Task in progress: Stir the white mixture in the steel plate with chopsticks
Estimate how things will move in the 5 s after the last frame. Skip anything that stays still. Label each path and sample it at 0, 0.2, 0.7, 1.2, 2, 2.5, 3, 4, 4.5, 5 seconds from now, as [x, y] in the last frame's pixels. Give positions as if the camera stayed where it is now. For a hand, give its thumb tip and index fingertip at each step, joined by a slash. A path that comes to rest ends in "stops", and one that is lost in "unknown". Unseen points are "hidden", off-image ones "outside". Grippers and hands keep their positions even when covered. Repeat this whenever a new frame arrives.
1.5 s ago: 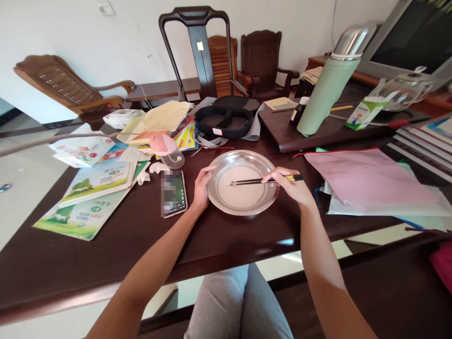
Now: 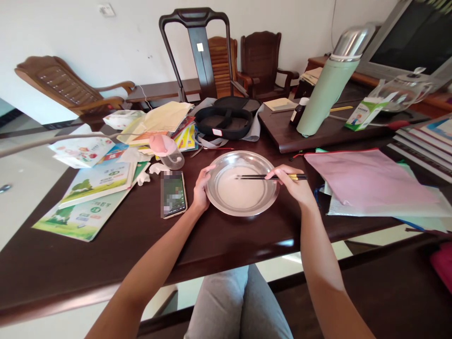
pair of black chopsticks with gold bands: [272, 177] [283, 182] [281, 182] [274, 182] [283, 181] [275, 182] [268, 181] [273, 176] [271, 183] [271, 178]
left hand: [210, 174]/[214, 169] [212, 174]/[214, 169] [214, 174]/[214, 169] [214, 174]/[214, 169] [215, 174]/[214, 169] [214, 174]/[214, 169] [214, 174]/[214, 169] [205, 170]/[210, 164] [199, 170]/[203, 159] [210, 165]/[212, 157]
right hand: [275, 169]/[268, 179] [285, 165]/[276, 178] [284, 165]/[275, 177] [278, 169]/[271, 180] [285, 165]/[276, 177] [279, 168]/[272, 180] [273, 171]/[268, 181] [277, 166]/[271, 176] stops

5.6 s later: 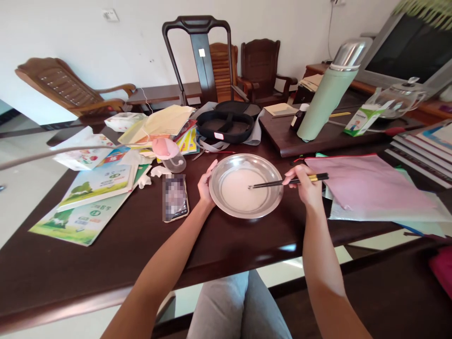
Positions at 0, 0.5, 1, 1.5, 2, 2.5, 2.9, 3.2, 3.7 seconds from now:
pair of black chopsticks with gold bands: [288, 182] [288, 184] [280, 187] [273, 187] [269, 187] [272, 181] [273, 181] [279, 186] [272, 187]
right hand: [293, 166]/[283, 178] [293, 167]/[284, 181] [284, 172]/[278, 185] [278, 175]/[273, 188] [276, 177]/[271, 189] [278, 174]/[271, 184] [276, 174]/[271, 183] [284, 173]/[276, 186] [279, 175]/[274, 187]

